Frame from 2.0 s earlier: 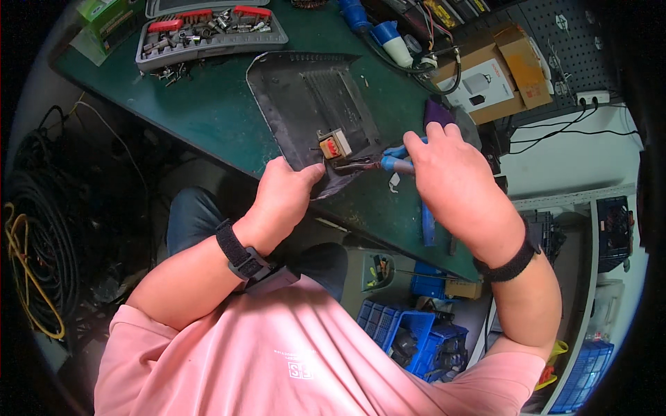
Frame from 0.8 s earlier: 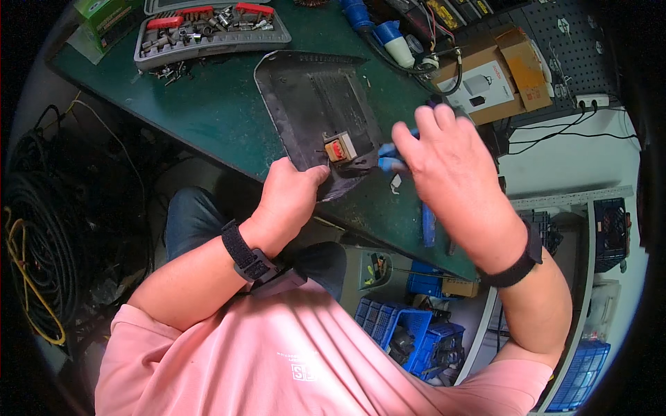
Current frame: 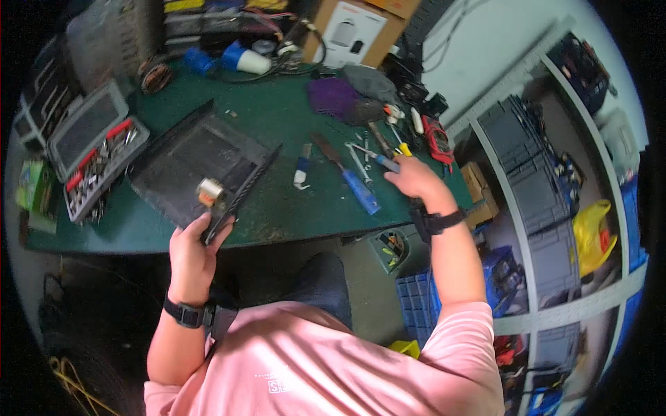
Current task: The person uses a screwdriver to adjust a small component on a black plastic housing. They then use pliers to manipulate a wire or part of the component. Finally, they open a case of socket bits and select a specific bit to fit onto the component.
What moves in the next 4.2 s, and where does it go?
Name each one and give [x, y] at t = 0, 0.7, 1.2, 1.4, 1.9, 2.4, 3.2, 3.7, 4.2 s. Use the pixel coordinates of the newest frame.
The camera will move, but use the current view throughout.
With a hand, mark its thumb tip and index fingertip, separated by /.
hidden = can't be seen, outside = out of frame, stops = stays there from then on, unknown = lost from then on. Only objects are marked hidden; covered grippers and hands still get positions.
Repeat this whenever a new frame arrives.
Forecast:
black housing with small transformer: [203, 170] [203, 174] [202, 176] [200, 177] [205, 174] [223, 170] [234, 168] stops
blue-handled long-nose pliers: [384, 161] [381, 163] [361, 220] [325, 238] [295, 249] [314, 245] [286, 253] [272, 229] [272, 221]
left hand: [205, 214]/[212, 208] [196, 220]/[206, 217] [190, 232]/[202, 235] [199, 237]/[207, 240] [200, 237]/[207, 243] [240, 223]/[248, 227] [254, 239]/[265, 236] [173, 197]/[165, 180] [173, 200]/[168, 182]
right hand: [388, 174]/[397, 163] [382, 178]/[391, 167] [366, 242]/[348, 237] [332, 263]/[316, 257] [307, 274]/[292, 270] [324, 271]/[306, 267] [298, 286]/[277, 276] [271, 252]/[253, 249] [275, 245]/[252, 241]

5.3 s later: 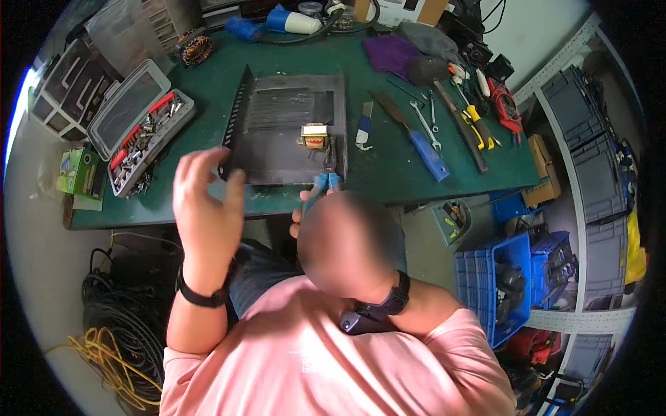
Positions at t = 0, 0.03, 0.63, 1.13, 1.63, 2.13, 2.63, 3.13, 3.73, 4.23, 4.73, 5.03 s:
blue-handled long-nose pliers: [328, 179] [328, 179] [324, 179] [322, 178] [326, 182] [323, 180] [325, 174] [322, 192] [178, 200] [190, 192] stops
left hand: [236, 176]/[231, 159] [248, 185]/[243, 167] [323, 222]/[301, 194] [320, 225]/[296, 200] [335, 225]/[303, 206] [328, 222]/[304, 203] [338, 225]/[305, 179] [318, 237]/[302, 193] [195, 237]/[166, 203] [199, 222]/[176, 193] [198, 227]/[177, 194] [203, 230]/[177, 197]
right hand: [337, 189]/[309, 197] [337, 188]/[308, 197] [324, 186]/[310, 197] [332, 186]/[299, 187] [348, 209]/[310, 225] [354, 142]/[341, 127] [355, 135]/[345, 131] [358, 137]/[341, 125] [379, 161]/[375, 144] [366, 136]/[366, 122] [319, 144]/[324, 125] [322, 141]/[321, 121]

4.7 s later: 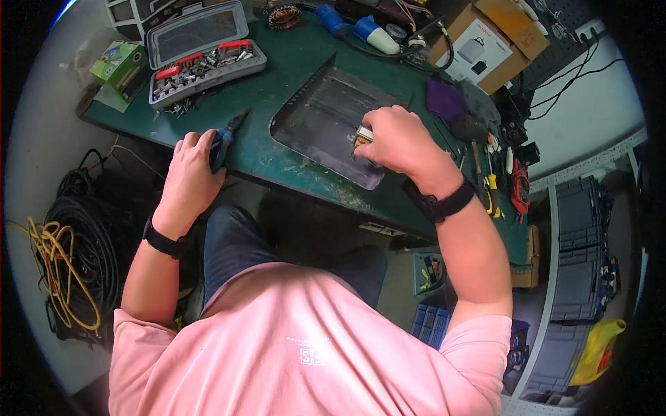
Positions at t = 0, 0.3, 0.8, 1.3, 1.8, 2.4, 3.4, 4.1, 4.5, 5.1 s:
black housing with small transformer: [338, 118] [338, 117] [345, 119] [345, 119] [345, 119] [345, 119] [345, 119] [345, 119] [344, 120] [360, 128]
silver double ring wrench: [462, 165] [462, 165] [462, 165] [462, 165] [462, 165] [462, 165] [462, 165] [469, 156] [473, 171] [421, 211]
left hand: [217, 172]/[213, 131] [220, 176]/[212, 134] [302, 190]/[309, 152] [337, 195]/[349, 160] [336, 189]/[340, 155] [333, 191]/[336, 160] [331, 180]/[329, 151] [267, 121]/[255, 102] [273, 101]/[278, 103] [296, 121]/[302, 115]
right hand: [363, 149]/[373, 135] [366, 148]/[372, 130] [389, 118]/[397, 105] [418, 209]/[423, 199] [425, 217]/[429, 216] [419, 213]/[422, 214] [462, 169]/[467, 167] [466, 164]/[475, 150] [476, 183]/[469, 162] [415, 227]/[395, 214]

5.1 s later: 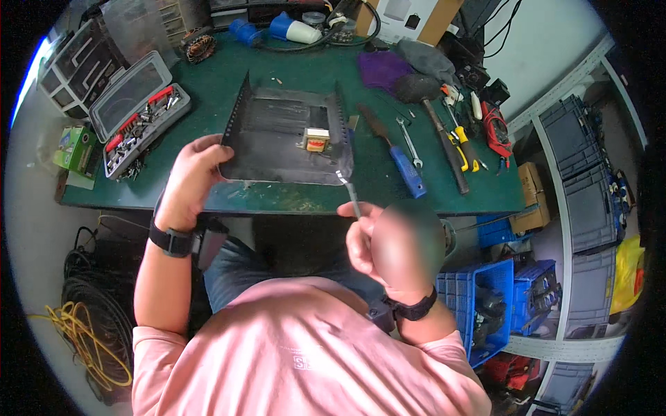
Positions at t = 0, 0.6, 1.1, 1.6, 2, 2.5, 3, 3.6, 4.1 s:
black housing with small transformer: [287, 133] [278, 160] stops
silver double ring wrench: [355, 203] [326, 191] [302, 192] [294, 199] [286, 201] [286, 197] [285, 223] [306, 193] [306, 203]
left hand: [223, 150]/[231, 141] [262, 225]/[240, 188] [257, 236]/[242, 201] [255, 236]/[241, 200] [254, 236]/[239, 199] [231, 225]/[222, 199] [245, 225]/[248, 195] [290, 228]/[296, 221] [298, 233]/[306, 229]
right hand: [367, 216]/[342, 209] [347, 216]/[341, 193] [332, 205]/[329, 186] [317, 212]/[313, 191] [302, 213]/[304, 193] [305, 219]/[303, 202] [321, 218]/[297, 219] [316, 180]/[300, 177] [310, 197]/[297, 184]

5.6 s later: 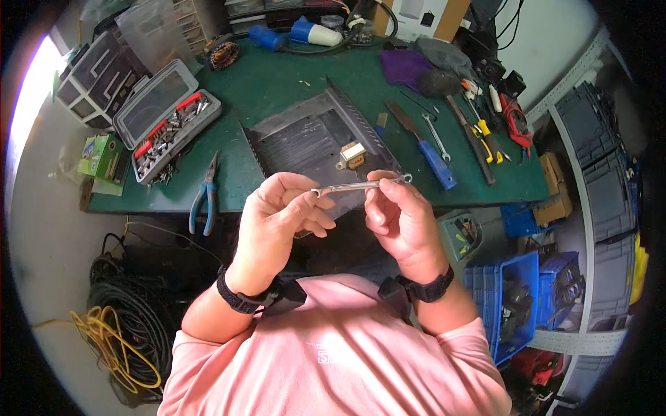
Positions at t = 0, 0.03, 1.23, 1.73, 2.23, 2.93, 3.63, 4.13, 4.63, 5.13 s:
silver double ring wrench: [361, 186] [361, 186] [354, 204] [346, 198] [323, 196] [335, 199] [347, 197] [374, 208] [458, 178] [463, 189]
left hand: [309, 193]/[315, 187] [308, 191]/[314, 187] [255, 210]/[253, 204] [277, 227]/[270, 223] [298, 234]/[281, 237] [303, 235]/[288, 239] [309, 228]/[291, 233] [280, 232]/[270, 237] [219, 219]/[216, 222] [202, 215]/[201, 217]
right hand: [388, 179]/[372, 175] [390, 179]/[371, 177] [357, 200]/[357, 215] [347, 191]/[348, 211] [324, 188]/[318, 209] [337, 199]/[336, 214] [356, 201]/[355, 208] [383, 228]/[380, 233] [466, 189]/[455, 193] [463, 199]/[460, 199]

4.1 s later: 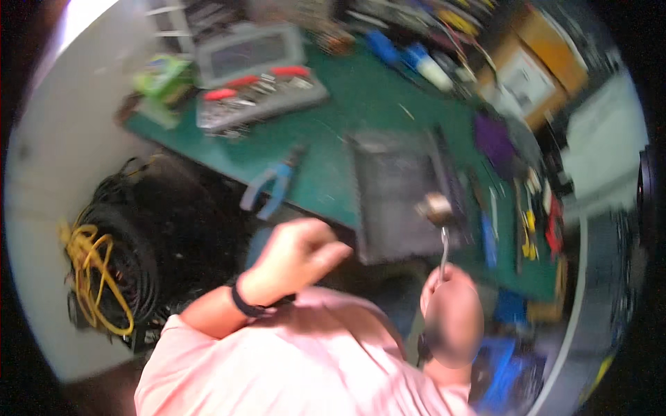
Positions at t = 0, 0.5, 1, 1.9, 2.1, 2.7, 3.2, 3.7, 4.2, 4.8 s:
blue-handled long-nose pliers: [282, 173] [282, 173] [282, 173] [282, 173] [282, 173] [276, 174] [283, 143] [300, 87] [331, 78] [342, 88]
silver double ring wrench: [443, 265] [509, 264] [502, 271] [509, 215] [510, 213] [501, 214] stops
left hand: [343, 249]/[329, 249] [286, 211]/[281, 212] [269, 199]/[267, 200] [220, 197]/[213, 190] [230, 193]/[229, 198] [240, 189]/[250, 199] [236, 163]/[247, 171] [249, 97]/[254, 108] [288, 75]/[288, 86] [319, 71]/[306, 81]
right hand: [438, 283]/[431, 286] [507, 274]/[497, 272] [496, 278]/[493, 277] [511, 225]/[512, 211] [511, 226]/[513, 214] [505, 242]/[512, 230] [505, 255]/[510, 254] [501, 262]/[509, 257] [502, 256]/[510, 254] [502, 253]/[510, 253]

